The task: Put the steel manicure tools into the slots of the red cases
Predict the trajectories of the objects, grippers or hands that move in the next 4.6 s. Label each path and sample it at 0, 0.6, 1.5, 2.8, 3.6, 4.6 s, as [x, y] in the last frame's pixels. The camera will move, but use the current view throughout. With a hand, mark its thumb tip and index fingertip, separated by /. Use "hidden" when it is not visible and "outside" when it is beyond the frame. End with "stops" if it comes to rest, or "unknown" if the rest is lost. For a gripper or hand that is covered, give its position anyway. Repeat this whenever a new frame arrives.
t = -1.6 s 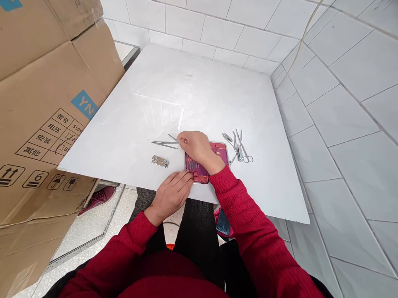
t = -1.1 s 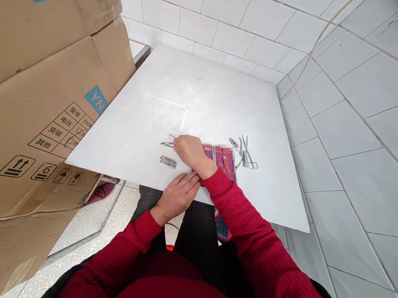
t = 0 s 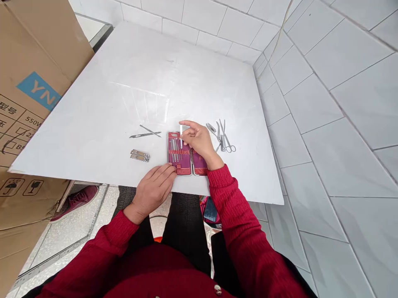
slim steel manicure pick: [150, 131] [150, 131] [150, 131] [172, 131] [183, 138] [183, 146]
flat steel manicure stick: [181, 137] [180, 143] [181, 146] hidden hidden hidden
right hand: [181, 137]/[178, 125] [185, 133]/[178, 132] [182, 138]/[176, 140] [170, 132]/[171, 127] [184, 136]/[182, 126] [185, 137]/[181, 139]

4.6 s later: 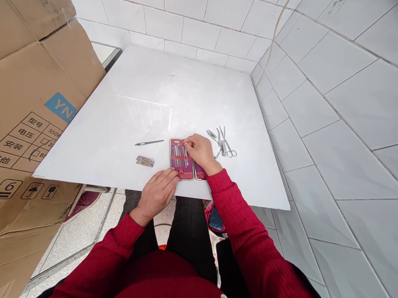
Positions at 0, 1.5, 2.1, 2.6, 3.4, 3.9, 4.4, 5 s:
steel cuticle knife: [149, 142] [161, 147] [186, 138] [192, 141] [190, 141] stops
right hand: [187, 144]/[184, 146] [155, 146]/[159, 143] [182, 136]/[184, 138] [188, 132]/[186, 140] [188, 138]/[189, 130] [184, 139]/[185, 141] [185, 136]/[184, 135] [187, 139]/[186, 132]

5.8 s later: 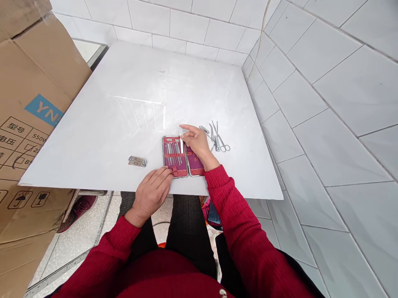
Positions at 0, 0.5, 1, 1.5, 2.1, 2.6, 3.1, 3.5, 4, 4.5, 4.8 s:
steel cuticle knife: [182, 141] [181, 144] [181, 146] [182, 147] [181, 149] [182, 149] [181, 150] [180, 150] [183, 151] hidden hidden
left hand: [168, 182]/[176, 176] [167, 182]/[175, 177] [167, 182]/[175, 176] [167, 183]/[176, 177] [177, 138]/[177, 141] [178, 137]/[175, 142] [177, 138]/[175, 141] [175, 137]/[175, 141] [165, 182]/[170, 177] [163, 186]/[169, 180] [163, 186]/[167, 185]
right hand: [181, 137]/[178, 127] [181, 135]/[177, 130] [185, 135]/[176, 133] [186, 138]/[177, 138] [187, 136]/[177, 137] [187, 136]/[178, 137] [185, 137]/[177, 138] [184, 139]/[178, 141] [187, 137]/[180, 134] [159, 153]/[158, 155] [138, 165]/[142, 167]

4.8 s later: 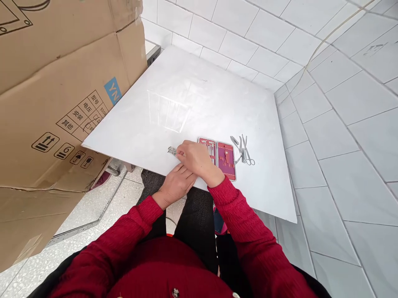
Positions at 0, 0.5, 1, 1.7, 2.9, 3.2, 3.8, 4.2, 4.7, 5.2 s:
steel nail clipper: [172, 152] [172, 154] [175, 152] [211, 168] [205, 171] [203, 172] [206, 172] [208, 172] stops
steel nail clipper: [173, 149] [173, 149] [173, 149] [173, 149] [173, 149] [173, 149] [175, 148] [181, 146] [211, 161] [209, 165]
left hand: [195, 177]/[197, 176] [194, 178]/[193, 180] [194, 178]/[193, 179] [194, 177]/[202, 173] [195, 176]/[202, 170] [194, 176]/[202, 170] [194, 177]/[200, 171] [193, 177]/[200, 170] [196, 173]/[203, 167] [201, 172]/[207, 166]
right hand: [177, 153]/[179, 155] [179, 155]/[178, 155] [180, 156]/[180, 154] [218, 171]/[215, 170] [207, 170]/[203, 173] [203, 167]/[200, 169] [181, 150]/[180, 150] [187, 152]/[185, 149] [218, 165]/[215, 162] [215, 168]/[213, 168]

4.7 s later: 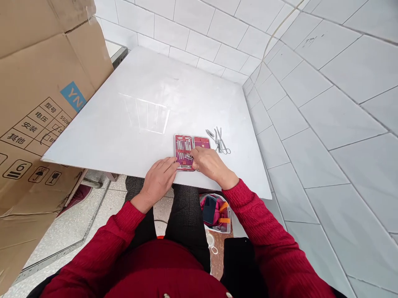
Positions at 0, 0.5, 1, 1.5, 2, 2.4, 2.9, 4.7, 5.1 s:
steel nail clipper: [189, 157] [187, 162] [186, 162] [187, 162] [185, 163] [181, 163] [181, 164] [178, 162] [178, 162]
left hand: [175, 172]/[181, 165] [180, 169]/[186, 163] [180, 170]/[185, 165] [181, 170]/[185, 165] [181, 170]/[184, 165] [177, 168]/[181, 161] [179, 166]/[181, 162] [216, 179]/[223, 179] [201, 158]/[206, 155]
right hand: [196, 160]/[194, 158] [194, 164]/[192, 164] [192, 163]/[192, 164] [193, 162]/[192, 163] [189, 164]/[189, 164] [185, 162]/[182, 165] [185, 166]/[180, 161] unknown

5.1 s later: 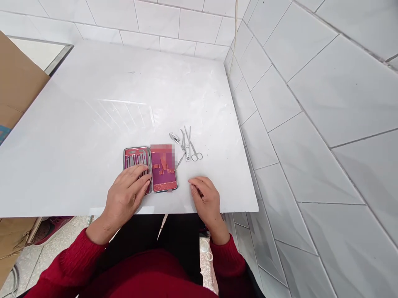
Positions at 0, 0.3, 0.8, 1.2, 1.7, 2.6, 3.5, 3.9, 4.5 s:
red manicure case: [150, 170] [150, 170] [150, 170] [149, 171] [144, 170] [142, 170] [141, 175] stops
steel cuticle nipper: [184, 147] [184, 147] [184, 147] [184, 147] [184, 147] [184, 147] [174, 140] [175, 140] [164, 148]
left hand: [146, 184]/[154, 178] [192, 242]/[198, 241] [144, 231]/[154, 228] [117, 163]/[126, 161] [126, 145]/[132, 150] [130, 146]/[136, 152] [130, 149]/[133, 155] stops
right hand: [192, 184]/[186, 181] [193, 185]/[186, 183] [190, 185]/[186, 181] [174, 167]/[176, 171] [166, 169]/[166, 171] [187, 149]/[187, 152] [176, 144]/[176, 146] [179, 145]/[178, 149] [168, 147]/[172, 153]

